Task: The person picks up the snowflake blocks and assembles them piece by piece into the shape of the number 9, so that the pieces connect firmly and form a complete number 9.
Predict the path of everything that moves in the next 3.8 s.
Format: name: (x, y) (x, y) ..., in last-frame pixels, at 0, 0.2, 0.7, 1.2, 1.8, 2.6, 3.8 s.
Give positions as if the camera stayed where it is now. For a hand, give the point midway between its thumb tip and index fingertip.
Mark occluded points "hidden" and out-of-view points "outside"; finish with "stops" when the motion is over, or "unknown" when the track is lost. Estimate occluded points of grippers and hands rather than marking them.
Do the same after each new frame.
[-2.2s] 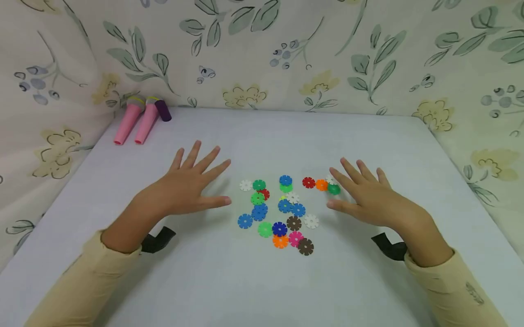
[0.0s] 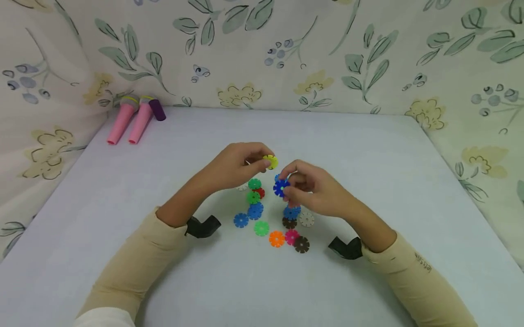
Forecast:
yellow snowflake block: (270, 162) (271, 158) (280, 162) (285, 166) (277, 169) (261, 168) (263, 172)
dark blue snowflake block: (281, 188) (295, 168) (298, 167) (299, 165) (289, 170) (275, 168) (275, 169)
pink snowflake block: (292, 237) (292, 237) (292, 237) (292, 237) (292, 237) (292, 236) (293, 173)
left hand: (272, 164) (271, 161) (280, 165) (284, 173) (284, 174) (278, 173) (277, 174)
right hand: (284, 188) (295, 167) (299, 165) (301, 164) (293, 170) (291, 244) (290, 182)

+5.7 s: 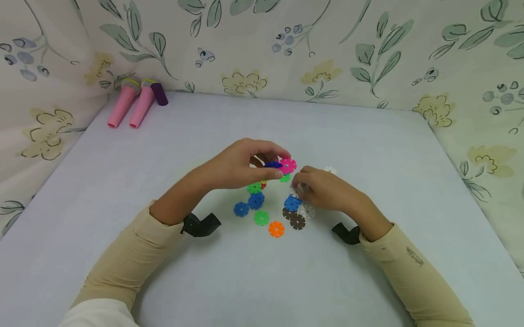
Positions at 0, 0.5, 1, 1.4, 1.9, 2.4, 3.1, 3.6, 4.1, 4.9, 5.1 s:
yellow snowflake block: (263, 183) (262, 180) (262, 182) (263, 183) (281, 192) (259, 186) (259, 182) (259, 179) (258, 183) (253, 182) (257, 187)
dark blue snowflake block: (273, 165) (272, 160) (273, 163) (276, 167) (282, 172) (268, 177) (262, 168) (267, 170) (267, 173) (259, 171) (260, 170)
pink snowflake block: (287, 166) (286, 160) (286, 163) (288, 164) (292, 170) (280, 170) (275, 161) (278, 158) (279, 160) (273, 160) (271, 161)
white snowflake block: (295, 190) (305, 159) (303, 156) (302, 157) (297, 161) (287, 163) (283, 157) (286, 152) (287, 155) (280, 152) (279, 153)
orange snowflake block: (319, 177) (319, 177) (319, 177) (319, 177) (319, 177) (319, 177) (318, 162) (306, 157) (301, 161) (291, 156) (292, 161)
left hand: (284, 168) (283, 164) (283, 167) (284, 168) (291, 171) (282, 163) (277, 157) (283, 153) (282, 157) (285, 148) (294, 160)
right hand: (297, 194) (301, 165) (299, 154) (297, 157) (295, 155) (307, 157) (317, 168) (303, 164) (299, 167) (308, 160) (308, 174)

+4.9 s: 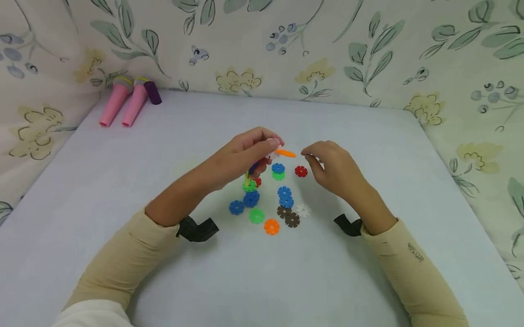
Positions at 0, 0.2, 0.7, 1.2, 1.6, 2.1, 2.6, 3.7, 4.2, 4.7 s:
yellow snowflake block: (247, 180) (251, 185) (255, 188) (259, 190) (259, 193) (257, 198) (251, 194) (271, 182) (267, 184) (271, 189)
dark blue snowflake block: (254, 169) (254, 168) (255, 165) (260, 179) (260, 184) (254, 183) (248, 183) (262, 175) (258, 178) (262, 180)
pink snowflake block: (266, 158) (265, 158) (264, 167) hidden hidden hidden hidden (257, 168) (254, 169) (259, 176)
white snowflake block: (274, 150) (273, 151) (274, 160) (267, 153) (269, 158) (272, 164) (258, 154) (256, 159) (254, 161) hidden
orange snowflake block: (286, 153) (287, 159) (288, 167) (282, 152) (284, 158) (282, 166) hidden (258, 153) (256, 157) (266, 165)
red snowflake block: (300, 171) (302, 170) (309, 180) (305, 151) (303, 157) (297, 164) (283, 152) (268, 142) (267, 145) (280, 158)
light blue snowflake block: (286, 201) (286, 201) (286, 201) (286, 201) (286, 201) (286, 201) (286, 201) (282, 212) (286, 184) (296, 163)
left hand: (280, 146) (288, 158) (291, 170) (284, 156) (287, 162) (286, 169) (278, 156) (267, 139) (267, 142) (278, 154)
right hand: (303, 158) (302, 172) (309, 182) (302, 149) (301, 155) (293, 163) (285, 161) (281, 216) (286, 189) (296, 161)

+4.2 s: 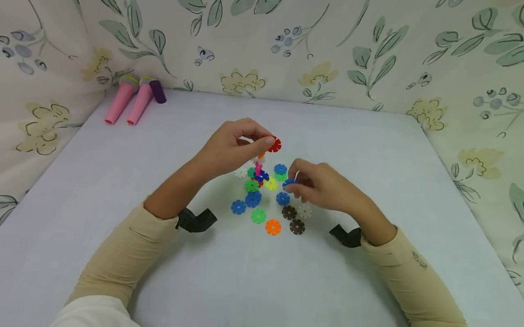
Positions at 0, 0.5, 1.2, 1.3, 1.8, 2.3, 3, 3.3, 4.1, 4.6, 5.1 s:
yellow snowflake block: (271, 183) (274, 189) (270, 183) (266, 184) (271, 199) (269, 199) (268, 201) (265, 201) (260, 197) (270, 206) (260, 206)
dark blue snowflake block: (262, 177) (266, 180) (269, 177) (268, 179) (262, 191) (260, 189) (259, 192) (257, 191) (254, 187) (259, 198) (252, 196)
pink snowflake block: (258, 169) (263, 176) (262, 178) (262, 179) (261, 180) (258, 179) (258, 181) (257, 181) (256, 185) (256, 188) (247, 187)
white snowflake block: (258, 161) hidden hidden hidden (262, 170) (260, 168) hidden hidden hidden (257, 177) (257, 175)
orange snowflake block: (261, 156) (270, 164) (269, 162) (269, 162) (268, 161) (265, 157) hidden hidden hidden hidden hidden
red snowflake block: (273, 144) (284, 157) (289, 160) (289, 158) (277, 153) (273, 155) (271, 148) (274, 150) (273, 152) hidden hidden
light blue snowflake block: (289, 184) (300, 164) (298, 167) (295, 164) (291, 152) (288, 150) (291, 153) (291, 154) (288, 157) hidden hidden
dark green snowflake block: (332, 181) (332, 181) (332, 181) (332, 181) (332, 181) (328, 180) (320, 174) (309, 156) (300, 157) (289, 146) (281, 147)
left hand: (272, 142) (283, 154) (288, 161) (288, 158) (287, 143) (285, 144) (288, 151) (289, 156) (289, 158) (281, 151) (278, 150)
right hand: (289, 189) (300, 162) (298, 164) (300, 160) (327, 176) (331, 185) (319, 178) (306, 156) (296, 159) (326, 168) (313, 180)

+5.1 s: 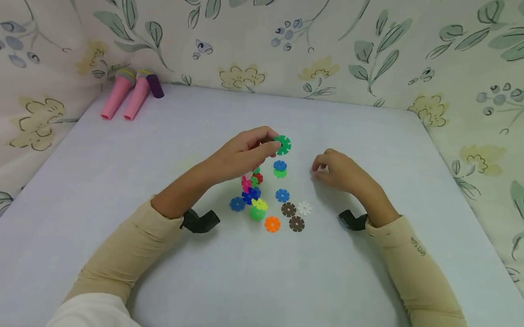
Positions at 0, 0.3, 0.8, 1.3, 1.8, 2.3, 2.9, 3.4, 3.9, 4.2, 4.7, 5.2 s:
yellow snowflake block: (260, 204) (262, 205) (271, 193) (278, 190) (285, 187) (267, 197) (263, 189) (265, 194) (267, 206) (270, 208) (273, 194) (261, 192)
dark blue snowflake block: (251, 194) (253, 194) (262, 187) (270, 184) (276, 182) (255, 193) (252, 184) (254, 189) (256, 199) (260, 204) (262, 192) (250, 188)
pink snowflake block: (246, 184) (249, 184) (256, 180) (264, 177) (270, 179) (247, 184) (244, 176) (246, 182) (250, 192) (252, 197) (254, 189) (241, 182)
red snowflake block: hidden hidden hidden hidden hidden hidden (241, 143) (246, 148) (252, 156) hidden hidden hidden
light blue snowflake block: hidden hidden hidden hidden hidden hidden (248, 145) (255, 150) (261, 157) (265, 162) hidden hidden
dark green snowflake block: (282, 145) (282, 146) (284, 145) (293, 149) (296, 152) (266, 135) (259, 137) (265, 142) (272, 151) (275, 155) (265, 155) (254, 143)
brown snowflake block: (288, 209) (286, 212) (296, 168) (304, 158) (304, 160) (282, 139) (277, 143) (281, 148) (289, 157) (290, 162) (281, 157) (270, 146)
white snowflake block: (305, 208) (305, 208) (305, 208) (305, 208) (305, 208) (305, 208) (303, 205) (306, 176) (302, 162) (300, 167) (294, 157) (283, 150)
left hand: (278, 148) (278, 149) (281, 146) (289, 150) (294, 153) (270, 134) (275, 146) (279, 150) (285, 158) (288, 163) (285, 160) (274, 152)
right hand: (313, 177) (287, 217) (294, 171) (306, 157) (306, 156) (296, 183) (304, 211) (303, 178) (300, 162) (298, 164) (294, 161) (272, 186)

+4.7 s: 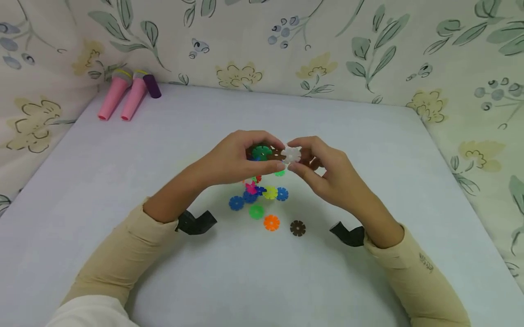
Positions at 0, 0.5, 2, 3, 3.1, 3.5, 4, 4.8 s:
yellow snowflake block: (270, 193) (258, 191) (268, 180) (285, 193) (280, 186) (268, 192) (269, 178) (266, 176)
dark blue snowflake block: (260, 191) (247, 187) (257, 179) (274, 191) (269, 184) (257, 191) (257, 180) (254, 178)
pink snowflake block: (251, 188) (238, 181) (247, 174) (263, 186) (259, 178) (247, 187) (245, 179) (243, 176)
orange snowflake block: hidden hidden hidden (251, 173) (248, 174) (234, 181) (231, 171) (227, 167)
dark green snowflake block: (262, 153) (250, 142) (246, 139) (256, 143) (254, 139) (247, 149) (234, 139) (228, 133)
brown snowflake block: (277, 155) (264, 145) (261, 138) (266, 137) (267, 137) (259, 148) (247, 137) (240, 131)
white snowflake block: (291, 155) (280, 148) (274, 136) (283, 137) (281, 134) (274, 147) (261, 132) (253, 128)
red snowflake block: (259, 178) (259, 178) (295, 152) (290, 152) (291, 149) (285, 157) (276, 141) (269, 136)
blue snowflake block: (282, 193) (282, 193) (282, 193) (282, 193) (282, 193) (282, 193) (280, 192) (289, 143)
left hand: (281, 159) (270, 151) (270, 141) (279, 140) (279, 142) (279, 156) (266, 143) (263, 133)
right hand: (291, 159) (270, 185) (295, 142) (296, 139) (296, 139) (288, 142) (280, 197) (288, 148)

